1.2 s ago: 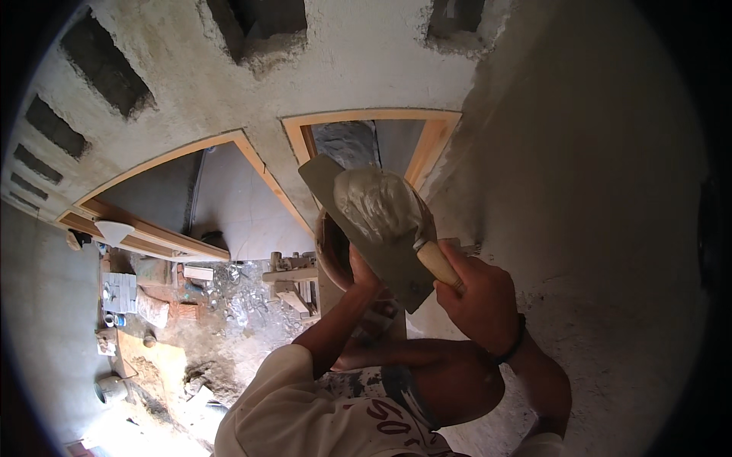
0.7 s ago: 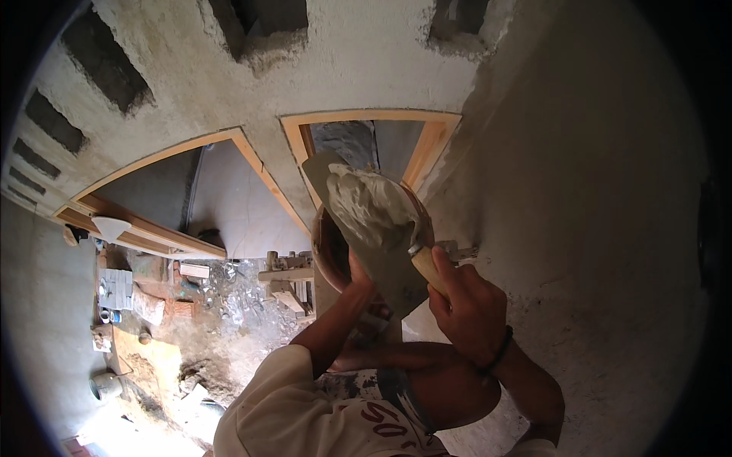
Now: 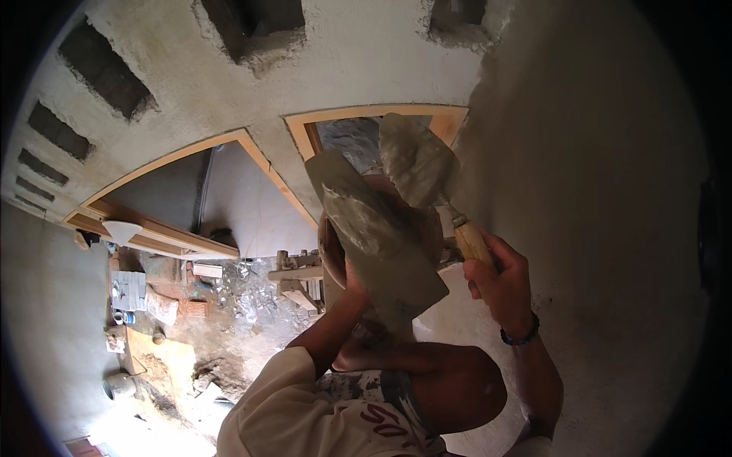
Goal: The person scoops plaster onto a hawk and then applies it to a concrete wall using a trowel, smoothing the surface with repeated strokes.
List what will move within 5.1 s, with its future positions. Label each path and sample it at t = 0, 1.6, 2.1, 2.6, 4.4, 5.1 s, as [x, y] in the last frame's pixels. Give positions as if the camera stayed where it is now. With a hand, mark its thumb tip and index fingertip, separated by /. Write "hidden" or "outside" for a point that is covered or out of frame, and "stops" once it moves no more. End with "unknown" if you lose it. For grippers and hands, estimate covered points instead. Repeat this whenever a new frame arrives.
rectangular steel plastering trowel: [374, 238] [492, 336] [492, 315] [559, 329] [520, 301] hidden
small wooden-handled scooping trowel: [444, 203] [416, 253] stops
left hand: [351, 241]/[380, 224] [477, 330]/[489, 327] [482, 308]/[492, 311] [563, 322]/[555, 332] [516, 290]/[516, 306] unknown

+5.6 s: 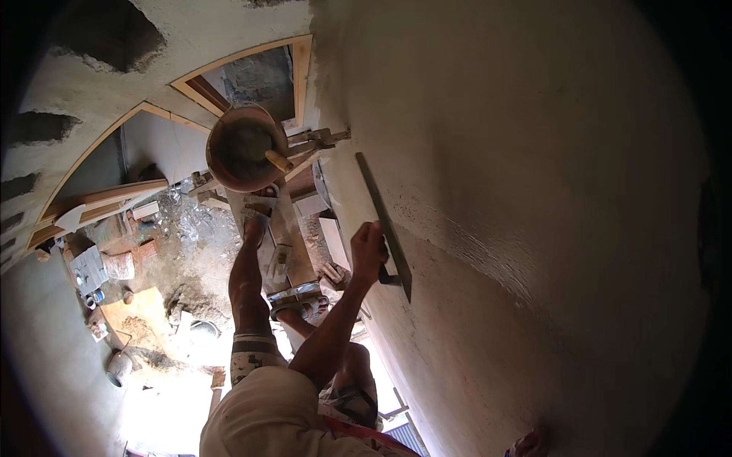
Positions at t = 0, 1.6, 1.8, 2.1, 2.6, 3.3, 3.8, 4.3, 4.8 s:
rectangular steel plastering trowel: [384, 226] [383, 194] [462, 220] [464, 265] [369, 164] [653, 319] [599, 400] hidden [668, 301]
left hand: [381, 224]/[388, 236] [384, 194]/[381, 205] [446, 249]/[435, 241] [434, 277]/[430, 269] [363, 155]/[365, 166] [618, 364]/[607, 339] [595, 410]/[594, 399] unknown

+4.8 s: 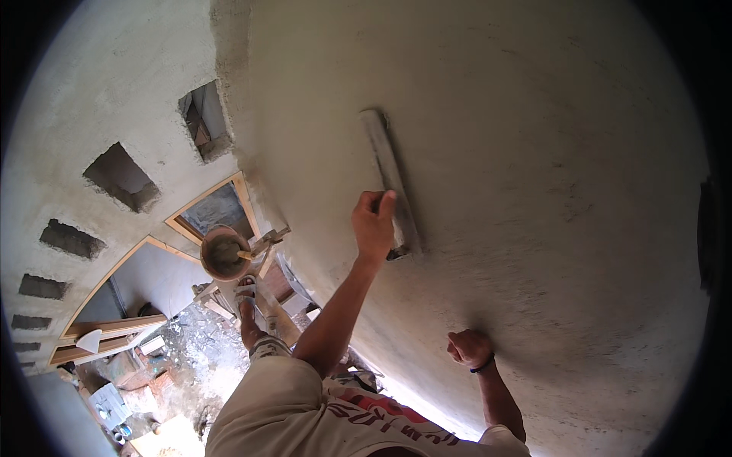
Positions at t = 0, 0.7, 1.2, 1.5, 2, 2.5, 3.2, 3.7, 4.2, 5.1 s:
rectangular steel plastering trowel: [390, 183] [356, 163] [588, 258] [424, 236] [581, 222] [348, 163] [621, 203] [378, 282] [230, 260] [270, 301]
left hand: [393, 197]/[388, 201] [358, 157]/[360, 173] [570, 293]/[552, 276] [418, 220]/[412, 224] [562, 254]/[541, 242] [345, 160]/[345, 174] [605, 255]/[590, 237] [382, 263]/[369, 251] [218, 253]/[225, 256] [271, 302]/[274, 300]
right hand: [454, 341]/[452, 336] [452, 337]/[452, 335] [450, 333]/[450, 328] [457, 335]/[455, 332] [454, 335]/[454, 333] [455, 331]/[455, 330] [452, 333]/[453, 331] [454, 329]/[450, 321] [461, 334]/[459, 327] [450, 341]/[449, 332]

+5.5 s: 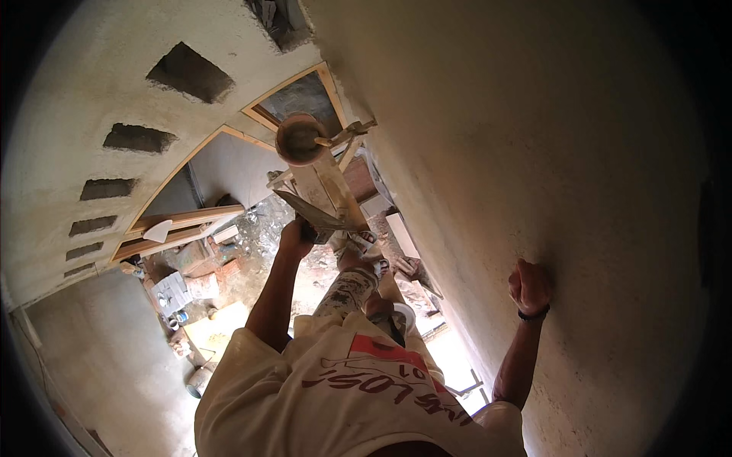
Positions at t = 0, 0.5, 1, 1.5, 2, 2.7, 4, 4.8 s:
rectangular steel plastering trowel: [311, 214] [314, 199] [285, 167] [297, 156] [305, 209] [298, 193] [307, 195] [288, 208]
small wooden-handled scooping trowel: [317, 141] [317, 141] [317, 141] [317, 141] [336, 192] [324, 184] [347, 202] [337, 204]
reddish plaster bucket: [302, 139] [302, 139] [302, 139] [302, 139] [328, 188] stops
left hand: [306, 213]/[309, 211] [314, 201]/[314, 200] [290, 173]/[289, 170] [294, 160]/[294, 159] [312, 211]/[308, 208] [299, 194]/[302, 197] [316, 194]/[309, 196] [296, 208]/[295, 206]
right hand: [517, 272]/[523, 261] [536, 282]/[542, 273] [452, 219]/[457, 210] [345, 155]/[352, 141] [343, 203]/[346, 197] [337, 190]/[337, 190] [358, 210]/[357, 206] [348, 210]/[345, 209]

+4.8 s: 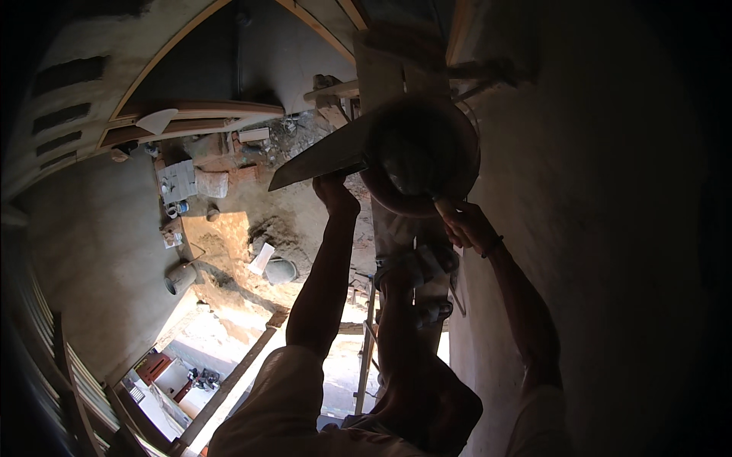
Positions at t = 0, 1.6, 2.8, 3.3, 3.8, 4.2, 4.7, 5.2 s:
rectangular steel plastering trowel: [326, 155] [425, 176] [480, 214] [528, 218] [552, 218] [632, 277] hidden hidden
small wooden-handled scooping trowel: [435, 198] [441, 217] [442, 180] stops
left hand: [344, 164]/[343, 157] [416, 188]/[435, 178] [458, 216]/[480, 219] [519, 211]/[529, 212] [550, 206]/[555, 211] [634, 265]/[623, 270] unknown
right hand: [448, 217]/[441, 208] [441, 270]/[454, 240] [578, 324]/[596, 308] unknown

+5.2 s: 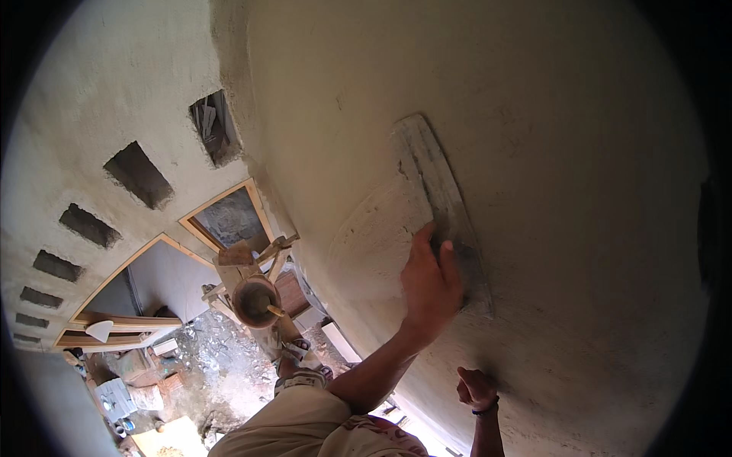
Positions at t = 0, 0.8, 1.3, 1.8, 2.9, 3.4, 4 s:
rectangular steel plastering trowel: [443, 211] [329, 296] [336, 291] [332, 266] [591, 250] [360, 288] [527, 350]
left hand: [447, 245]/[433, 227] [321, 296]/[328, 298] [330, 287]/[335, 293] [327, 263]/[333, 268] [574, 294]/[555, 266] [346, 281]/[357, 290] [495, 378]/[488, 349]
right hand: [465, 372]/[467, 397] [483, 374]/[493, 365] unknown

